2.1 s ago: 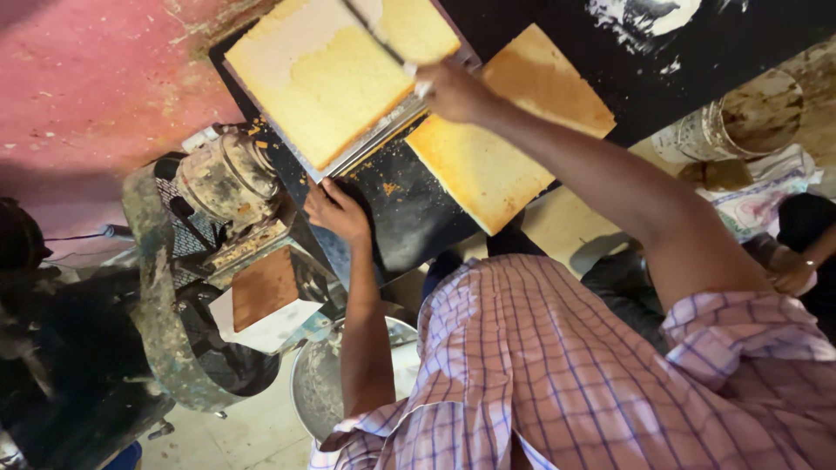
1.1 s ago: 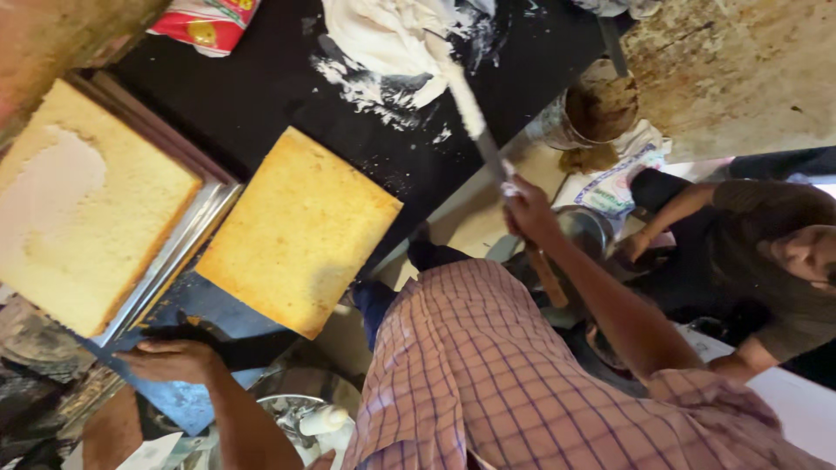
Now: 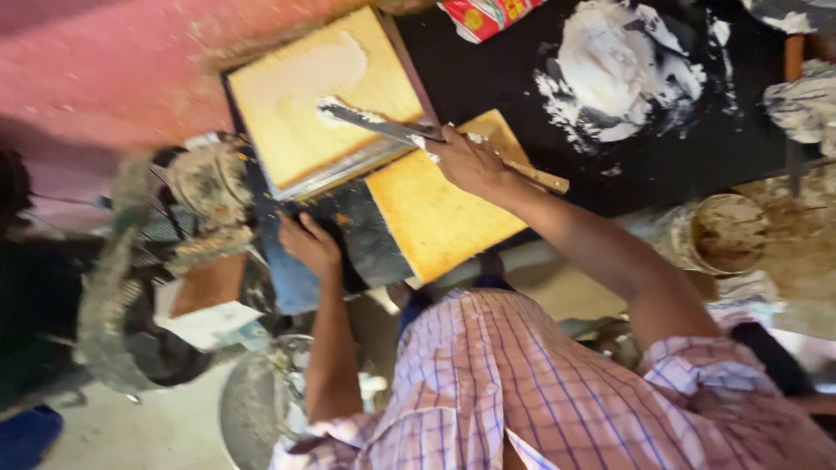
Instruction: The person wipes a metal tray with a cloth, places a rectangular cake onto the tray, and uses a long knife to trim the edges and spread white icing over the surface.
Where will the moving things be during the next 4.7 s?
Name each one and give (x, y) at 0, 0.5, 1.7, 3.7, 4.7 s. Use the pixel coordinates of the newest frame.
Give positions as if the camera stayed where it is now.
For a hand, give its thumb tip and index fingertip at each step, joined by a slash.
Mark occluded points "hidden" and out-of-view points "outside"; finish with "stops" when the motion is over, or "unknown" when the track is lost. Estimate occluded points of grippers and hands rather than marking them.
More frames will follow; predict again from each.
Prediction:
long knife with wooden handle: (438, 141) (364, 158) (421, 189) (676, 202) (419, 129)
left hand: (306, 216)/(279, 212) (311, 203)/(275, 199) (279, 222)/(250, 217) (295, 233)/(261, 237) (311, 223)/(281, 213)
right hand: (445, 157)/(428, 140) (373, 175)/(366, 166) (441, 215)/(430, 198) (679, 215)/(684, 193) (421, 145)/(415, 132)

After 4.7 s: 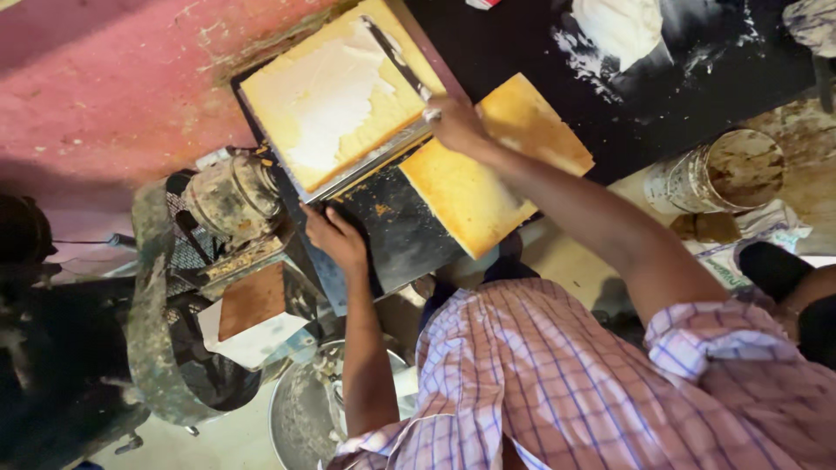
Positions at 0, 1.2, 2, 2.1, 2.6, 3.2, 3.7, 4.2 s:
long knife with wooden handle: (431, 104) (418, 115) (451, 60) (461, 71) (413, 142) (401, 109) (441, 71) (458, 148)
left hand: (331, 210)/(301, 203) (340, 204)/(310, 194) (343, 208)/(312, 198) (343, 207)/(311, 198) (341, 205)/(310, 196) (346, 204)/(315, 194) (345, 206)/(313, 196) (341, 210)/(308, 201)
right hand: (435, 120)/(427, 109) (443, 132)/(424, 118) (469, 86)/(461, 68) (471, 89)/(465, 72) (419, 158)/(415, 156) (403, 124)/(394, 112) (450, 89)/(440, 73) (471, 165)/(458, 151)

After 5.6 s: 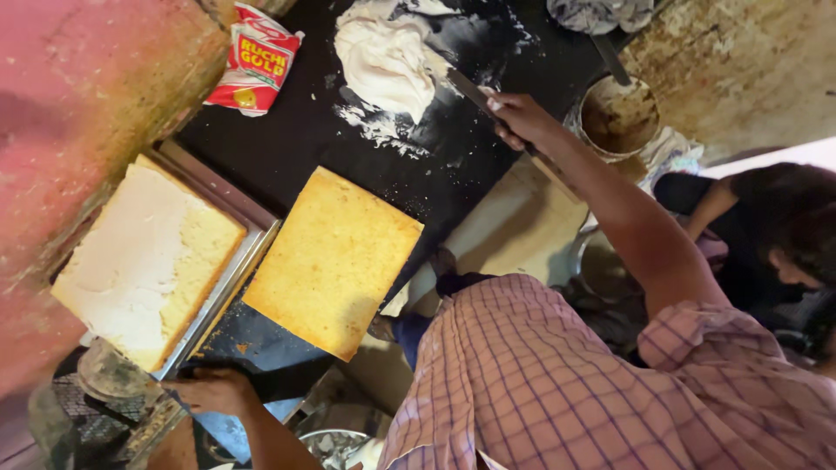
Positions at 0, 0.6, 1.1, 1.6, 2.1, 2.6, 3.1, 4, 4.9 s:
long knife with wooden handle: (494, 110) (382, 170) (278, 213) (220, 322) (272, 256) (262, 284) (239, 268) (229, 239) (493, 187)
left hand: (193, 364)/(153, 384) (183, 341)/(143, 357) (191, 353)/(149, 366) (176, 353)/(137, 365) (177, 353)/(144, 357) (182, 349)/(148, 354) (184, 346)/(148, 354) (184, 345)/(153, 349) (188, 366)/(154, 376)
right hand: (490, 105)/(479, 92) (400, 186)/(385, 177) (294, 221)/(280, 215) (254, 337)/(219, 321) (288, 269)/(269, 253) (277, 301)/(271, 289) (248, 281)/(238, 268) (227, 250)/(225, 239) (491, 180)/(485, 160)

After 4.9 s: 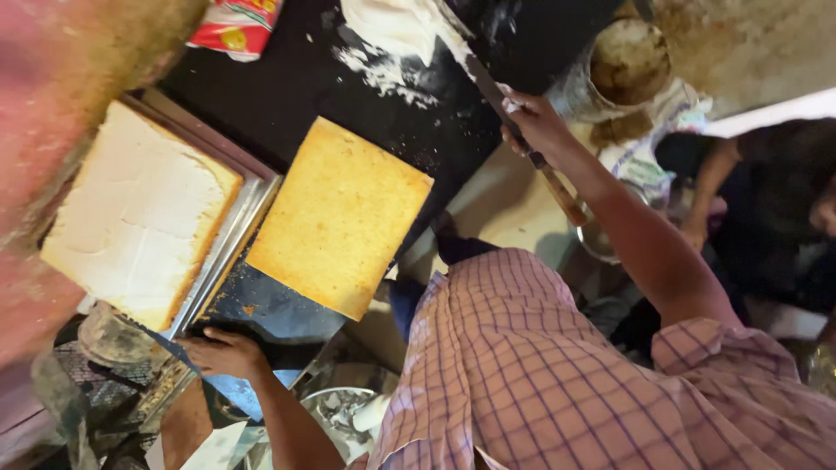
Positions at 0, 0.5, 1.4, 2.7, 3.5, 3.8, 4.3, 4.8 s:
long knife with wooden handle: (509, 117) (487, 122) (219, 180) (213, 221) (279, 238) (302, 249) (320, 259) (358, 187)
left hand: (205, 330)/(173, 342) (229, 332)/(198, 346) (221, 302)/(191, 311) (220, 295)/(190, 302) (235, 296)/(202, 303) (233, 296)/(201, 302) (237, 295)/(204, 303) (239, 292)/(206, 299)
right hand: (507, 108)/(499, 89) (479, 108)/(468, 104) (222, 188)/(210, 179) (223, 224)/(209, 223) (308, 247)/(295, 246) (335, 262)/(303, 253) (341, 271)/(324, 262) (377, 209)/(366, 196)

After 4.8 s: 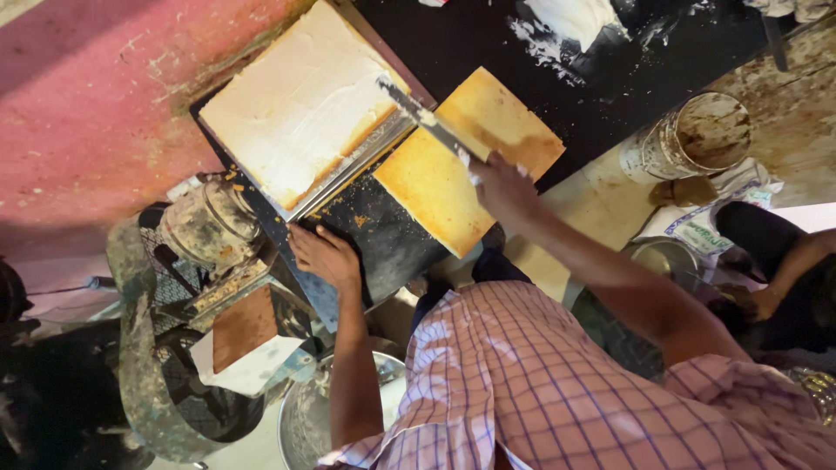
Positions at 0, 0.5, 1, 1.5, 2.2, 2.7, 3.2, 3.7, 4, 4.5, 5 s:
long knife with wooden handle: (470, 161) (532, 132) (682, 126) (598, 145) (431, 193) (463, 149) (461, 176) (681, 77) (691, 75) stops
plain golden sponge cake layer: (468, 162) (468, 162) (468, 162) (468, 162) (468, 162) (468, 162) (468, 162) (468, 162) (465, 201) stops
left hand: (320, 226)/(288, 224) (310, 238)/(278, 237) (321, 237)/(283, 243) (327, 241)/(293, 243) (331, 226)/(297, 225) (326, 231)/(293, 230) (327, 235)/(291, 238) (375, 257)/(354, 255) (404, 259)/(383, 263) (409, 235)/(420, 239) (421, 237)/(431, 224)
right hand: (481, 186)/(473, 172) (522, 174)/(515, 163) (649, 159)/(647, 143) (585, 179)/(574, 162) (450, 223)/(434, 199) (474, 170)/(465, 157) (463, 199)/(459, 190) (652, 103)/(675, 77) (539, 159)/(539, 134) (525, 143)/(511, 149) (522, 151)/(501, 161)

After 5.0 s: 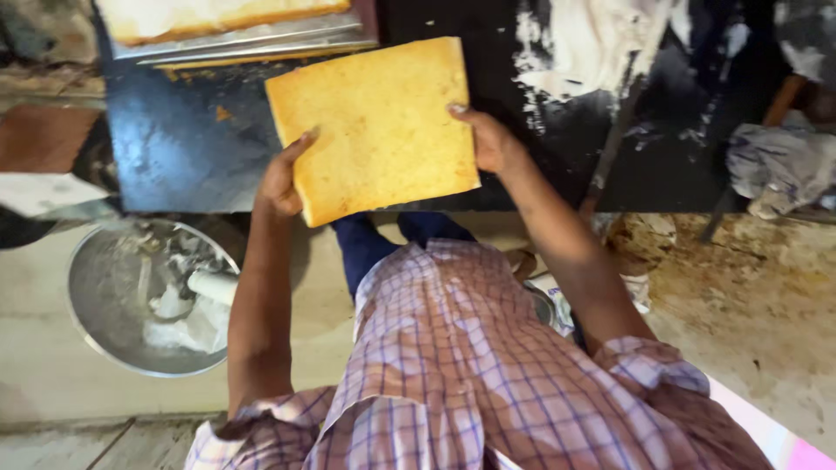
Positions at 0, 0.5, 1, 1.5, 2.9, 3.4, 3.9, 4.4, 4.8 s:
plain golden sponge cake layer: (376, 128) (366, 146) outside outside outside outside outside outside outside
stack of metal trays: (242, 34) (242, 34) (242, 34) (242, 34) (242, 34) (242, 34) outside outside outside
left hand: (307, 135)/(327, 129) (295, 177)/(297, 153) outside outside (223, 31)/outside outside outside outside (204, 2)/(222, 18)
right hand: (452, 108)/(430, 108) (460, 130)/(438, 124) outside outside (390, 22)/outside outside (442, 28)/(438, 23) (446, 55)/(441, 36) (463, 47)/(464, 23)

